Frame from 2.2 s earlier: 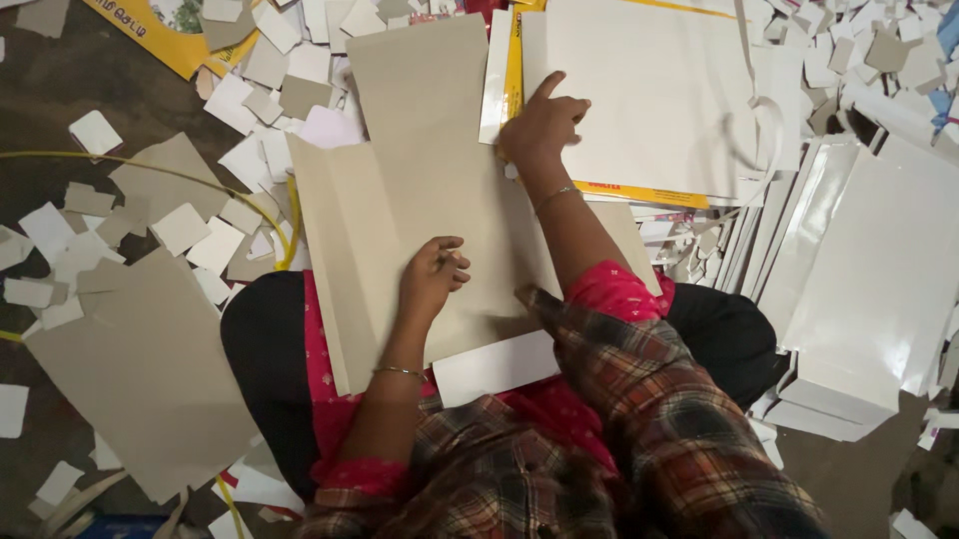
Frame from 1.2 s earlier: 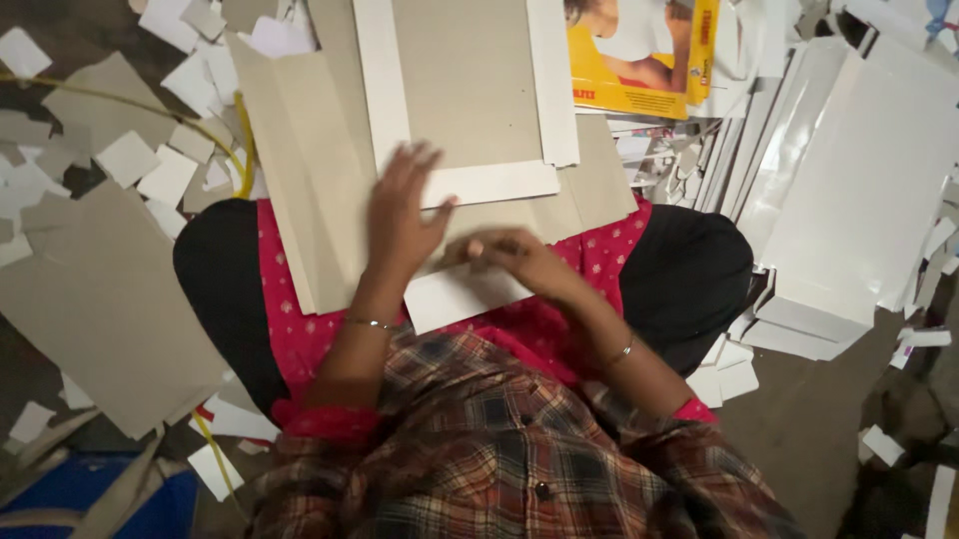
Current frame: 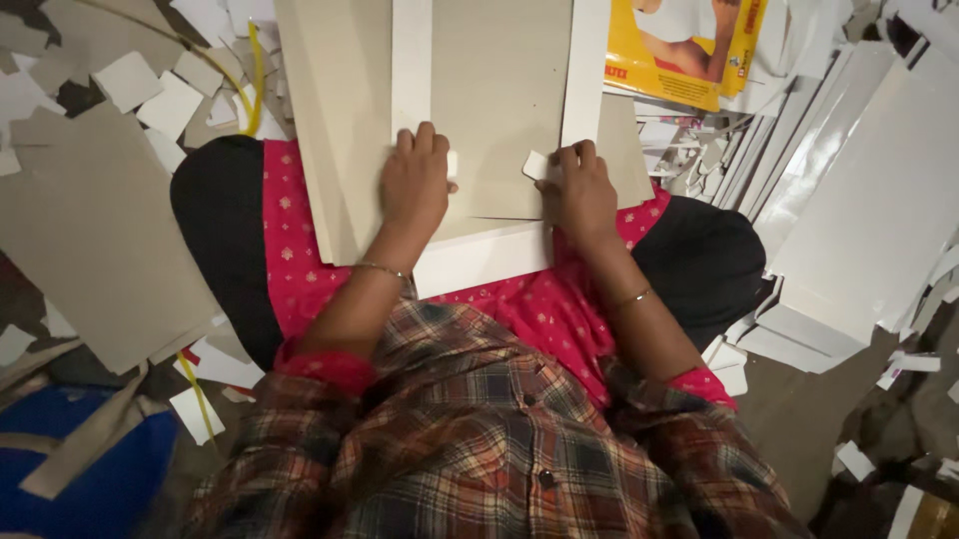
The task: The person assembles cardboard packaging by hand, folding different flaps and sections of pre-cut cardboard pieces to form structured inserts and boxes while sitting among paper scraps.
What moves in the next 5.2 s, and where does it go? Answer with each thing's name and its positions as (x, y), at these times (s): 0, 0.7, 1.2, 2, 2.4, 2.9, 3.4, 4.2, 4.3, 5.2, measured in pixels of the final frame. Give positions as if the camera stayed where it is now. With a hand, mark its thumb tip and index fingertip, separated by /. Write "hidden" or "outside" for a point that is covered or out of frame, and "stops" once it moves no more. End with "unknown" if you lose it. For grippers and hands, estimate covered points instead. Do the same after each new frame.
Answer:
white carton blank with grey inside: (499, 82) (506, 83) (511, 87) (490, 78) (490, 72) (496, 68) (511, 64) (501, 30) (504, 34) outside
small white cardboard tab: (535, 165) (557, 165) (547, 167) (532, 170) (508, 164) hidden hidden hidden hidden hidden
left hand: (449, 184)/(441, 148) (466, 138)/(470, 134) (468, 167)/(472, 158) (515, 193)/(525, 151) (495, 175)/(498, 149) (389, 57)/(287, 22) (492, 133)/(446, 63) (461, 3)/outside outside outside
right hand: (538, 185)/(555, 159) (469, 177)/(465, 174) (545, 171)/(558, 129) (539, 177)/(545, 130) (555, 150)/(576, 103) (565, 148)/(595, 81) (598, 167)/(640, 104) outside outside outside

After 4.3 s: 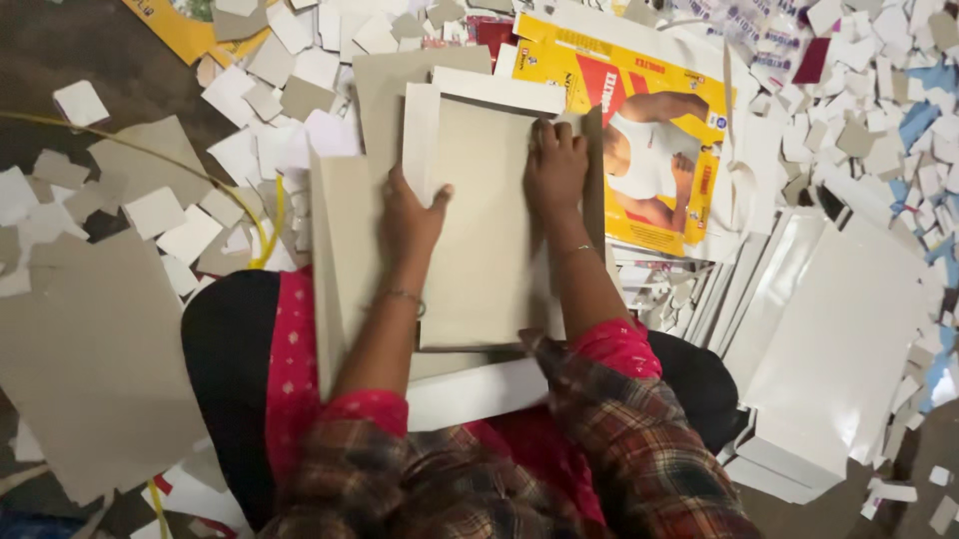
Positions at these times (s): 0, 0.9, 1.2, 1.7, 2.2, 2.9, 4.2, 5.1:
white carton blank with grey inside: (491, 217) (482, 190) (479, 185) (493, 198) (480, 189) (519, 175) (501, 259) (518, 237)
small white cardboard tab: hidden (545, 90) (548, 97) (530, 121) hidden hidden hidden hidden
left hand: (447, 193)/(398, 169) (469, 83)/(401, 44) (455, 61)/(413, 31) (526, 128)/(502, 98) (135, 102)/(92, 140) (381, 175)/(396, 163) (414, 345)/(414, 305) (425, 349)/(420, 308)
right hand: (533, 149)/(540, 121) (532, 96)/(564, 87) (536, 102)/(563, 98) (534, 133)/(540, 124) (582, 200)/(595, 191) (633, 225)/(618, 243) (594, 196)/(588, 180) (638, 109)/(652, 88)

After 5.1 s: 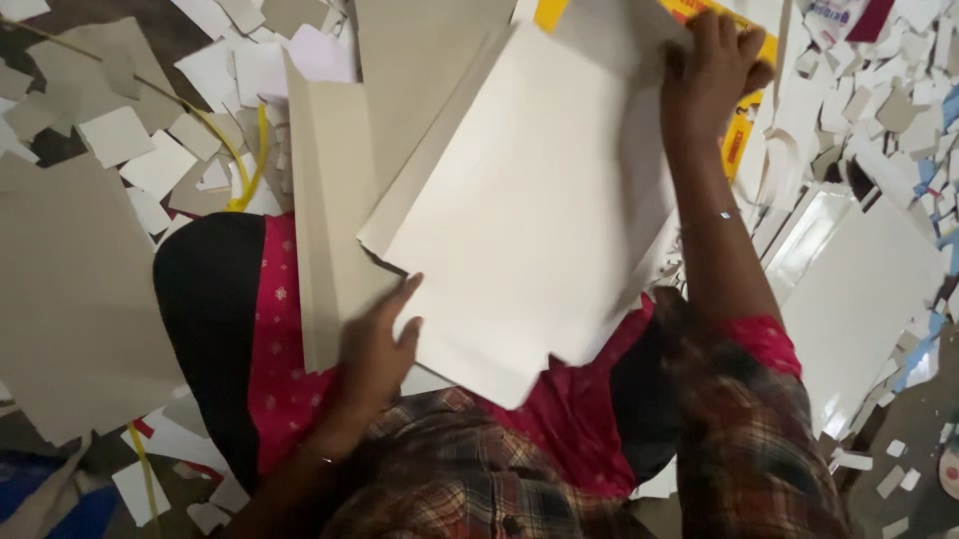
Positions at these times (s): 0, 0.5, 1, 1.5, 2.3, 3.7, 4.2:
white carton blank with grey inside: (524, 202) (516, 214) (515, 201) (524, 216) (741, 279) (828, 337) (828, 337)
yellow printed carton blank: (659, 22) (659, 22) (659, 22) (659, 22) (659, 22) (621, 111) (721, 129)
left hand: (420, 318)/(416, 274) (441, 329)/(438, 302) (467, 228)/(418, 176) (442, 221)/(375, 167) (593, 294)/(581, 229) (451, 277)/(458, 264) (437, 253)/(435, 231)
right hand: (670, 62)/(688, 38) (547, 80)/(580, 35) (567, 153)/(589, 115) (618, 228)/(666, 202) (795, 418)/(834, 407) (646, 209)/(615, 169) (829, 165)/(862, 129)

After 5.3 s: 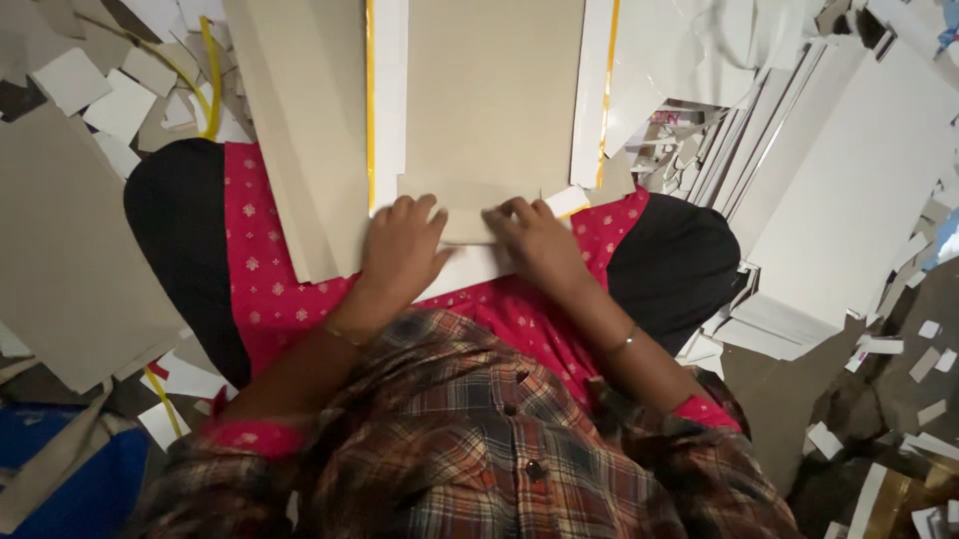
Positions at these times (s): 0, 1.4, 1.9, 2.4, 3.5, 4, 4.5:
yellow printed carton blank: (491, 90) (502, 136) (495, 139) (495, 130) (497, 156) (512, 166) (515, 151)
yellow and white cardboard tab: (566, 202) (593, 239) (574, 244) (526, 180) outside outside hidden
yellow and white cardboard tab: hidden (380, 198) (374, 196) (374, 191) (357, 177) (255, 152) hidden
left hand: (453, 242)/(445, 210) (397, 195)/(389, 188) (387, 188)/(377, 184) (388, 188)/(382, 192) (351, 162)/(362, 160) (260, 140)/(253, 128) (130, 153)/(6, 139)
right hand: (506, 242)/(485, 212) (615, 211)/(603, 224) (562, 242)/(566, 235) (510, 172)/(518, 136) (380, 170)/(366, 149) (388, 183)/(384, 171) (493, 116)/(509, 65)

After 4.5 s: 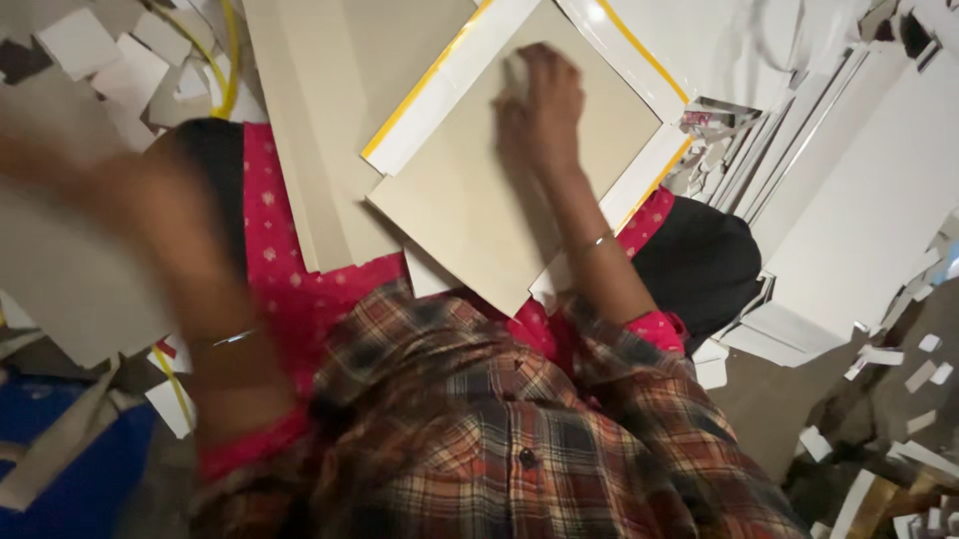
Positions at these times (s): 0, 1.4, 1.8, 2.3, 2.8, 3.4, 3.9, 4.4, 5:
yellow printed carton blank: (517, 150) (496, 123) (492, 129) (486, 131) (473, 140) (493, 137) stops
yellow and white cardboard tab: hidden hidden hidden hidden hidden (601, 49) (628, 39) outside (874, 42)
left hand: (119, 150)/outside outside outside outside outside (471, 14)/outside (506, 36)/outside (492, 29)/outside (491, 38)/outside
right hand: (494, 115)/(512, 62) outside outside (515, 39)/outside (592, 85)/(626, 34) outside (616, 49)/(634, 40) outside (822, 49)/(819, 53)

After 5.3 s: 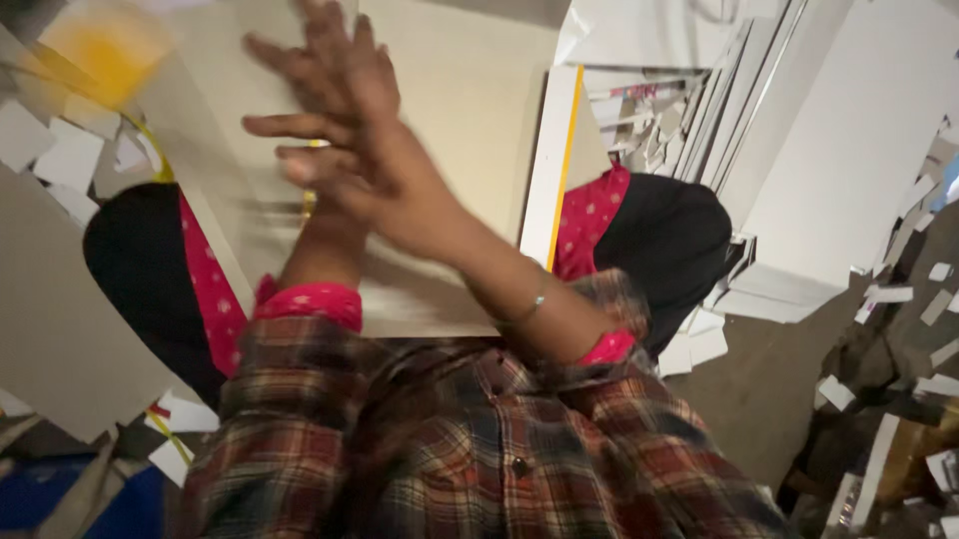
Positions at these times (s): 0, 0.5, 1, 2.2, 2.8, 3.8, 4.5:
yellow printed carton blank: (450, 157) (453, 176) (540, 44) (519, 149) (940, 104) (801, 143) (801, 143)
left hand: (398, 80)/(382, 40) (326, 86)/(318, 42) (236, 21)/(243, 8) (395, 257)/(392, 231) (486, 231)/(495, 198) (389, 157)/(397, 148) (390, 160)/(403, 161)
right hand: (354, 176)/(374, 81) (576, 142)/(605, 87) (720, 52)/(710, 45) (605, 248)/(604, 240) (917, 214)/(928, 220) (554, 36)/outside (429, 87)/outside

